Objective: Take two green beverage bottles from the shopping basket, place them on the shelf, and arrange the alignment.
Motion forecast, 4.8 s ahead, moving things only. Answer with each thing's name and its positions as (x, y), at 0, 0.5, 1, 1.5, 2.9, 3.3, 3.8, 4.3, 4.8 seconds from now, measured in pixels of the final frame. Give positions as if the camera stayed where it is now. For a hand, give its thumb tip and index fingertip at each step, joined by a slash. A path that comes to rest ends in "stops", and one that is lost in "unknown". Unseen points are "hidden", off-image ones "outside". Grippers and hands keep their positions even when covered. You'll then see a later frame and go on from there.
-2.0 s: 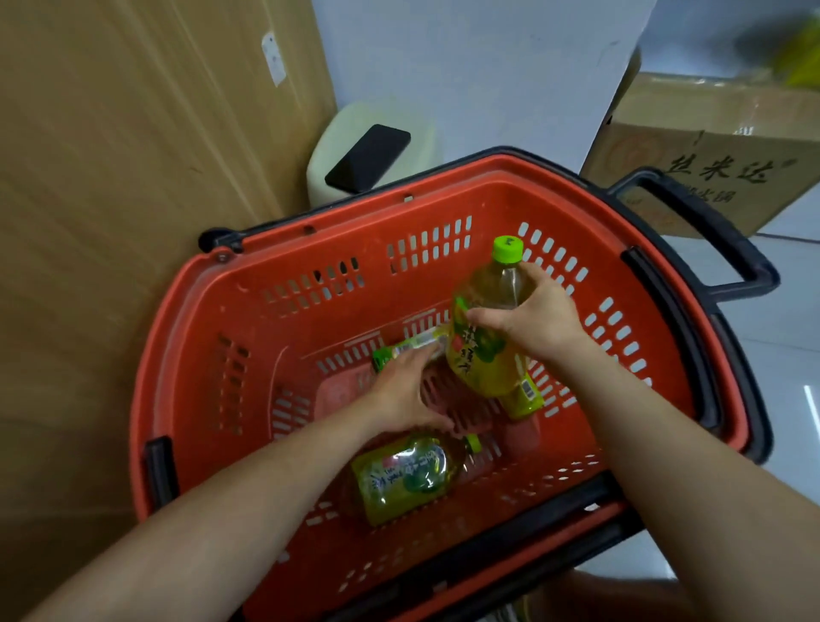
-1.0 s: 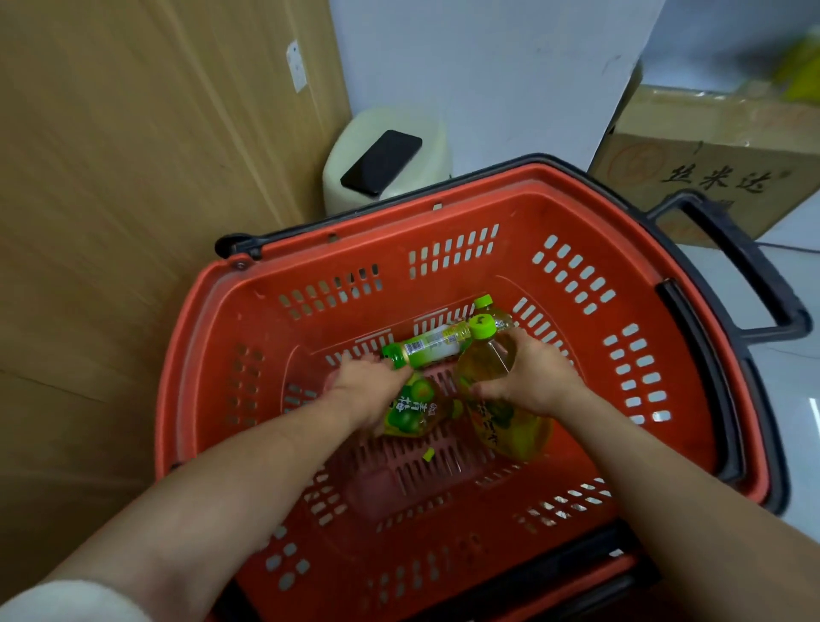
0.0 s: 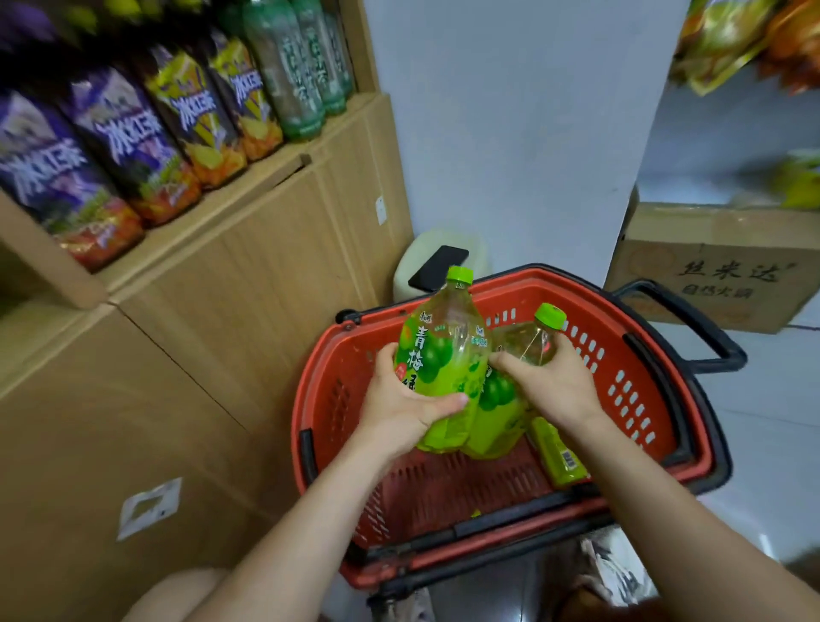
large green plum tea bottle: (509, 387) (282, 282) outside outside outside stops
large green plum tea bottle: (442, 365) outside outside outside outside outside outside outside outside
left hand: (473, 404)/(412, 344) (128, 425)/outside outside outside unknown
right hand: (488, 354)/(523, 336) (125, 261)/(264, 145) outside outside unknown

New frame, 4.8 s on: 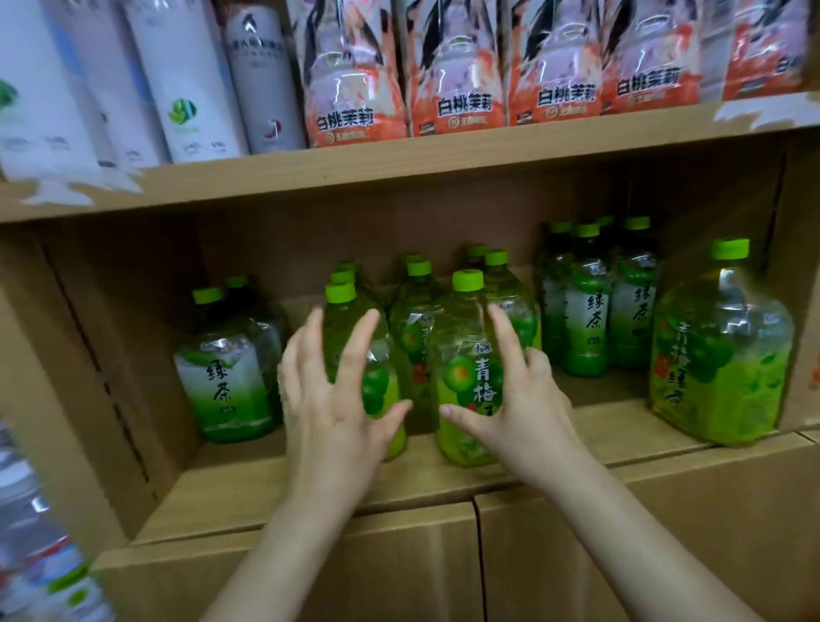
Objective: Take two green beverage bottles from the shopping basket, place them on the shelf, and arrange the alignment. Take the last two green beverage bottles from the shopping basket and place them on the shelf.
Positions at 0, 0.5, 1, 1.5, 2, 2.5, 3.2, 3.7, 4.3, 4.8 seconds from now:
large green plum tea bottle: (720, 353) (720, 353) (721, 338) (674, 355) (580, 367) (522, 353) stops
large green plum tea bottle: (471, 372) (438, 366) (434, 373) stops
left hand: (405, 406)/(369, 313) (392, 423)/(353, 332) (465, 409)/(473, 350) (579, 416)/(588, 345) (535, 424)/(533, 339) (512, 420)/(509, 351) (590, 411)/(599, 372) outside outside outside
right hand: (437, 408)/(495, 298) (398, 396)/(457, 300) (619, 346)/(693, 253) (657, 356)/(665, 257) (582, 377)/(612, 307) (540, 361)/(567, 307) (714, 431)/(689, 381) outside outside outside

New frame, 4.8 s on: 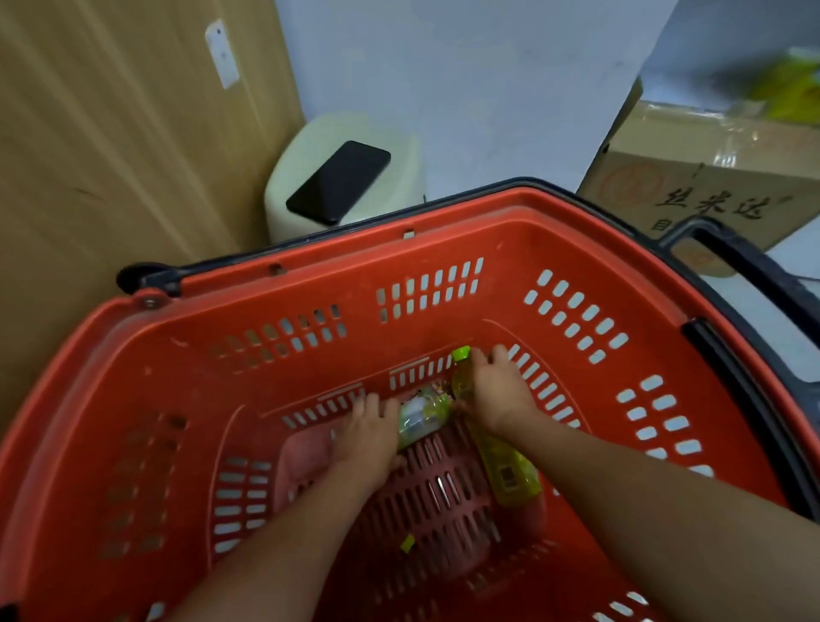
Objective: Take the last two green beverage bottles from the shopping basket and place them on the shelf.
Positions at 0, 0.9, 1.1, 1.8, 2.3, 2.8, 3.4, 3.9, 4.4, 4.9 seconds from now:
slim green tea bottle with white-green label: (413, 418) (358, 443) (341, 437) hidden hidden hidden hidden hidden hidden hidden
left hand: (403, 461)/(393, 403) (352, 511)/(348, 465) (355, 536)/(332, 473) unknown
right hand: (453, 399)/(470, 350) (463, 439)/(485, 348) (464, 449)/(481, 336) unknown

